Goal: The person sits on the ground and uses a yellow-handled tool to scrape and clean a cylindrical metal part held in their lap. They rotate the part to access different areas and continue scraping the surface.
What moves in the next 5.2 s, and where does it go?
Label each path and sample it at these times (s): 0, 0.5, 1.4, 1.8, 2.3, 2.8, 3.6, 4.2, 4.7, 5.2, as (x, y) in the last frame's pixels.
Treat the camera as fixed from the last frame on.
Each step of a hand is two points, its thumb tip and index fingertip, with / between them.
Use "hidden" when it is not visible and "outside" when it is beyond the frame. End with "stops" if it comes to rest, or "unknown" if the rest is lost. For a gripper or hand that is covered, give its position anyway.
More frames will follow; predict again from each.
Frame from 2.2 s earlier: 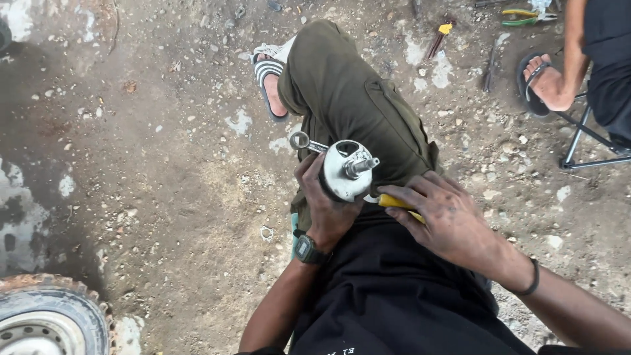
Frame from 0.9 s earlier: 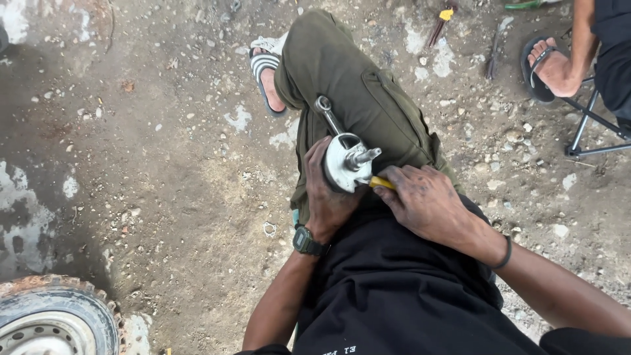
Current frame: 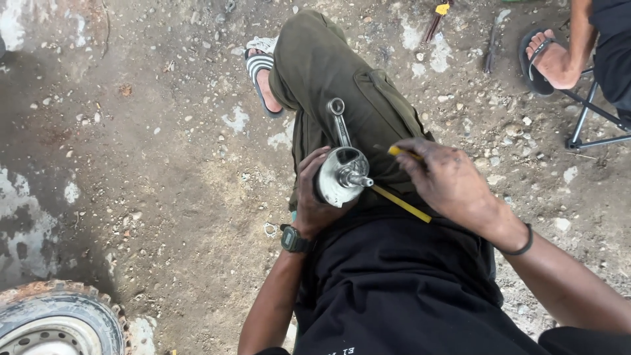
metal crankshaft with connecting rod: (343, 176) (342, 160) stops
yellow utility knife: (400, 152) (419, 161) (395, 160) (391, 158) (396, 153) stops
left hand: (360, 184)/(325, 156) (366, 169)/(313, 139) (368, 165)/(320, 135) stops
right hand: (401, 158)/(396, 144) (431, 144)/(418, 123) (386, 166)/(385, 148) (387, 164)/(387, 146) (398, 149)/(393, 140) (383, 152)/(389, 150) (381, 152)/(385, 150) (379, 151)/(382, 148) (388, 153)/(378, 139) (388, 157)/(383, 140)

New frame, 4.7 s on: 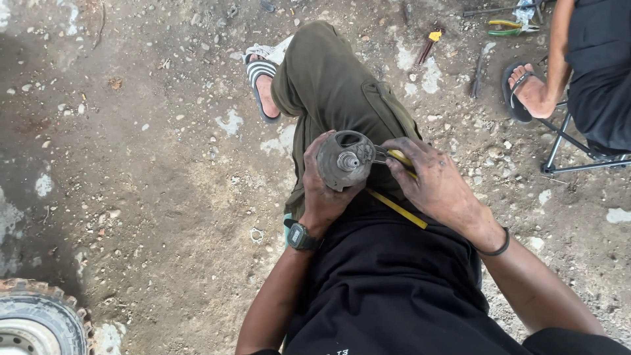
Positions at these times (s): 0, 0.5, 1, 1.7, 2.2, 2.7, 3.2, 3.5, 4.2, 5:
metal crankshaft with connecting rod: (345, 160) (345, 160) (345, 159) (345, 160) (345, 160) (345, 160) (345, 161) (344, 160) (345, 161) (343, 175)
yellow utility knife: (399, 159) (398, 158) (396, 163) (393, 159) (394, 159) (399, 143) (392, 148) (386, 147) (387, 147) (360, 154)
left hand: (367, 171)/(326, 137) (368, 172)/(327, 137) (368, 171)/(327, 136) (368, 171)/(327, 136) (370, 170)/(328, 136) (367, 172)/(327, 137) (367, 173)/(326, 137) (369, 174)/(327, 136) (370, 175)/(328, 136) (364, 190)/(327, 150)
right hand: (391, 160)/(381, 146) (389, 164)/(386, 148) (382, 163)/(385, 153) (379, 157)/(383, 150) (380, 156)/(383, 149) (390, 149)/(388, 135) (383, 151)/(383, 145) (380, 151)/(381, 144) (376, 151)/(376, 143) (348, 161)/(349, 154)

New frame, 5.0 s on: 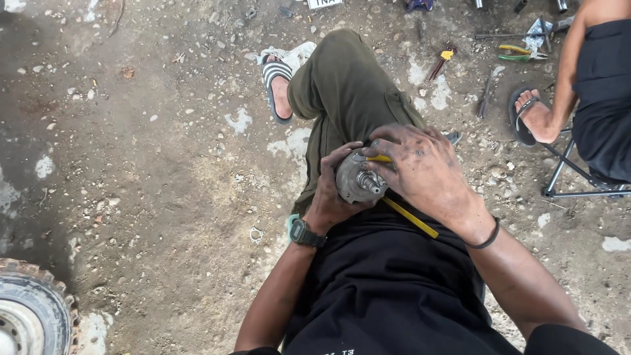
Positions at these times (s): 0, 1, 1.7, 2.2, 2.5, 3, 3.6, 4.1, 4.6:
yellow utility knife: (381, 159) (380, 161) (381, 164) (382, 165) (400, 158) (386, 165) (383, 163) stops
right hand: (368, 164)/(369, 158) (371, 162)/(377, 155) (372, 163)/(376, 157) (372, 162)/(374, 156) (381, 152)/(378, 144) (368, 162)/(374, 161) (365, 165)/(372, 163) stops

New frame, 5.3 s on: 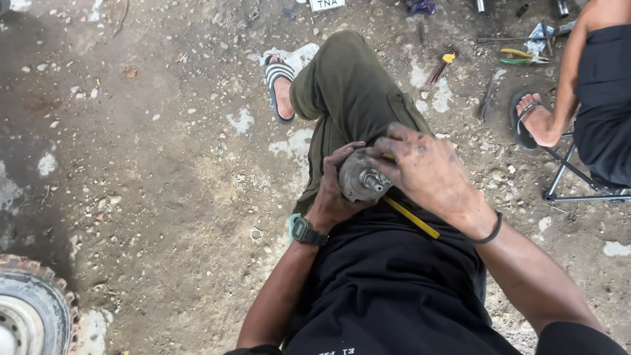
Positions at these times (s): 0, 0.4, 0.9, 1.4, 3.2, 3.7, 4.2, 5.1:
yellow utility knife: (387, 156) hidden hidden hidden hidden hidden hidden (404, 138)
right hand: (371, 161)/(378, 158) (365, 162)/(372, 159) (356, 168)/(361, 163) (353, 166)/(360, 162) unknown

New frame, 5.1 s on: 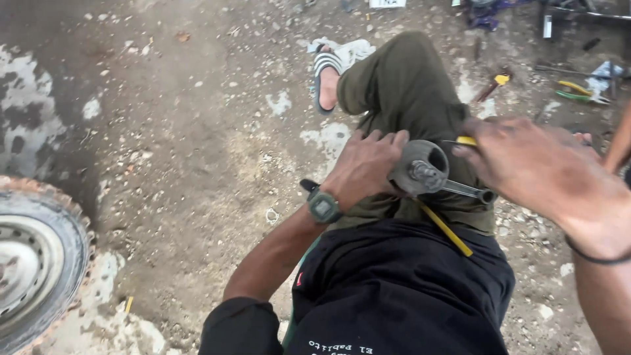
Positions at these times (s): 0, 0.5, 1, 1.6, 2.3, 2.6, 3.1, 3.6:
metal crankshaft with connecting rod: (420, 169) (430, 164) (427, 166) (431, 187) (428, 182) (436, 201) (431, 210) (431, 210)
yellow utility knife: (467, 142) (519, 155) (580, 171) (468, 172) (466, 180) (478, 185) (460, 199) (448, 200)
left hand: (414, 197)/(404, 143) (412, 200)/(409, 142) (430, 195)/(424, 132) (416, 203)/(435, 152) (433, 214)/(434, 152) (434, 234)/(450, 172) (428, 236)/(456, 185) (430, 236)/(453, 186)
right hand: (461, 154)/(460, 139) (509, 328)/(476, 265) (546, 170)/(527, 134) (455, 177)/(452, 161) (451, 182)/(455, 167) (463, 191)/(460, 166) (456, 205)/(448, 189) (451, 214)/(440, 196)

